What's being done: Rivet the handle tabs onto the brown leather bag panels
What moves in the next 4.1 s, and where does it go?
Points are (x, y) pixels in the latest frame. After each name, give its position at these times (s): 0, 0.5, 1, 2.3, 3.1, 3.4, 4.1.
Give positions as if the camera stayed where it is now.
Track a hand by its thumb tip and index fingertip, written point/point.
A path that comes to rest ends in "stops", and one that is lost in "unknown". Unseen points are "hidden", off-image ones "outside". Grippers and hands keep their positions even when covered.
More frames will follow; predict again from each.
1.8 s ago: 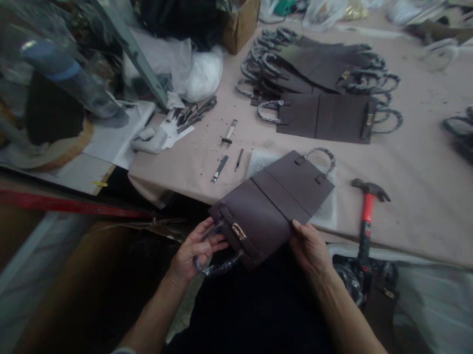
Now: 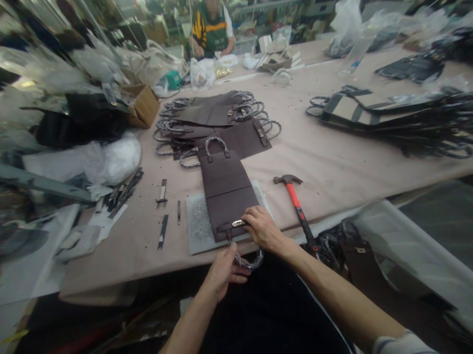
flat steel slot punch: (163, 231) (163, 231) (163, 231) (164, 228) (161, 216) (163, 212) (199, 210)
left hand: (236, 241)/(241, 253) (231, 228)/(231, 229) (219, 239)/(229, 239) (166, 229)/(162, 233) (164, 216)/(163, 212) (173, 210)/(168, 208) (207, 210)/(200, 208)
right hand: (245, 226)/(241, 222) (253, 216)/(244, 214) (262, 225)/(261, 235) (245, 226)/(242, 226) (245, 225)/(243, 224) (246, 227)/(242, 226) (244, 235)/(236, 228)

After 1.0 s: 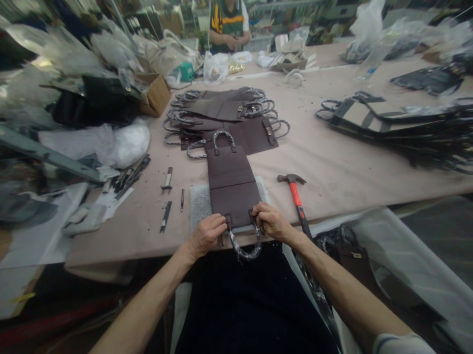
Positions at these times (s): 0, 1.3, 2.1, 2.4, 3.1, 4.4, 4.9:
flat steel slot punch: (166, 216) (166, 214) (164, 201) (168, 197) (203, 198) (180, 198) (176, 196)
left hand: (220, 227)/(229, 228) (168, 215)/(164, 218) (167, 202)/(166, 198) (177, 196)/(172, 194) (210, 198)/(203, 196) (184, 198)/(181, 196) (182, 194)/(175, 194)
right hand: (262, 218)/(260, 227) (245, 218)/(243, 217) (246, 217)/(243, 216) (246, 219)/(242, 217) (244, 226)/(236, 218) stops

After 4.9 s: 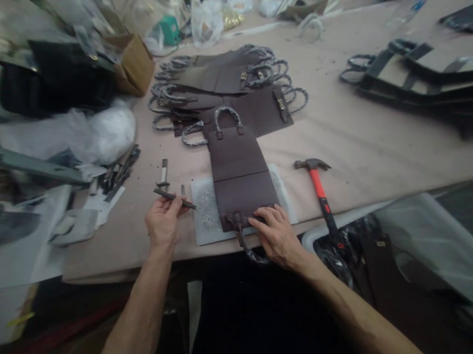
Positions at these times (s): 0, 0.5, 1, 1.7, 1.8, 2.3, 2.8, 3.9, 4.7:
claw hammer with red and black handle: (322, 198) (322, 198) (322, 198) (322, 198) (322, 198) (322, 198) (322, 198) (340, 218) (311, 237)
flat steel slot punch: (174, 199) (226, 210) (231, 212) (233, 212) (233, 212) (238, 215) (246, 213) (249, 211) (247, 217)
left hand: (183, 196)/(174, 195) (234, 210)/(230, 206) (239, 214)/(234, 210) (240, 213)/(236, 209) (240, 213)/(237, 210) (244, 215)/(245, 212) (249, 214)/(251, 211) stops
right hand: (262, 231)/(249, 221) (263, 232)/(250, 223) (265, 228)/(256, 221) (265, 228)/(257, 220) (265, 228)/(256, 220) (266, 228)/(257, 220) (276, 225)/(269, 216) (329, 226)/(335, 233) (309, 236)/(317, 248)

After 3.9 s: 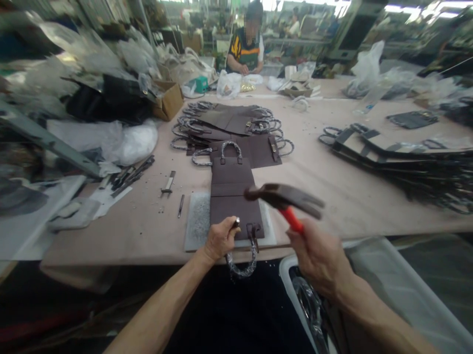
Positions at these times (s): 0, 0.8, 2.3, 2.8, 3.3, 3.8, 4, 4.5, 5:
claw hammer with red and black handle: (297, 228) (279, 244) (293, 222) (293, 222) (293, 222) (293, 222) (293, 222) (294, 226) (292, 242)
right hand: (287, 228)/(292, 237) (275, 238)/(281, 249) (249, 238)/(240, 233) (249, 238)/(240, 233) (249, 237)/(240, 233) (248, 238)/(242, 232) (271, 230)/(267, 222) (287, 225)/(287, 224) (291, 239)/(299, 249)

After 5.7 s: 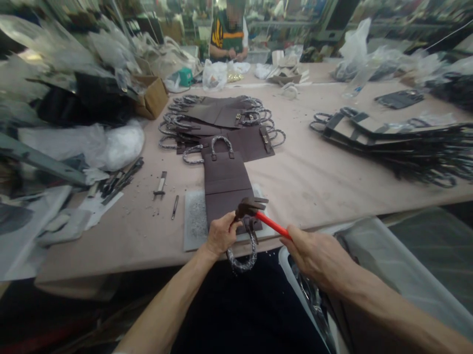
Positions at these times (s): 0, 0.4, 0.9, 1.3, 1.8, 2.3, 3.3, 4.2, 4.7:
claw hammer with red and black handle: (288, 235) (292, 212) stops
flat steel slot punch: (235, 219) (235, 216) (215, 197) (188, 206) (158, 215) stops
two-pronged steel punch: (160, 185) (160, 185) (160, 185) (160, 185) (160, 185) (155, 193) (141, 213) stops
thin round hole punch: (175, 206) (175, 206) (175, 206) (175, 206) (175, 206) (175, 206) (175, 206) (181, 201) (225, 215)
left hand: (237, 220)/(239, 217) (238, 220)/(239, 218) (222, 196)/(222, 199) unknown
right hand: (287, 234)/(296, 244) (286, 211)/(288, 217) (240, 228)/(238, 212) (241, 226)/(239, 211) (243, 221)/(240, 209) (241, 227)/(238, 211) (239, 222)/(238, 210) (240, 227)/(238, 213) (240, 227)/(239, 212)

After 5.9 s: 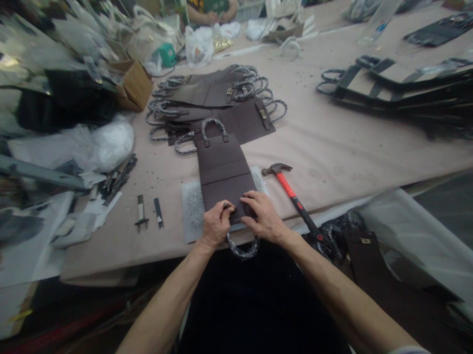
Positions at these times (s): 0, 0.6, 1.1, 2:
claw hammer with red and black handle: (293, 197) (292, 201) (280, 221) (289, 202)
right hand: (243, 217)/(241, 200) (283, 202)/(284, 199) (277, 219)/(286, 227) (283, 209)/(294, 217)

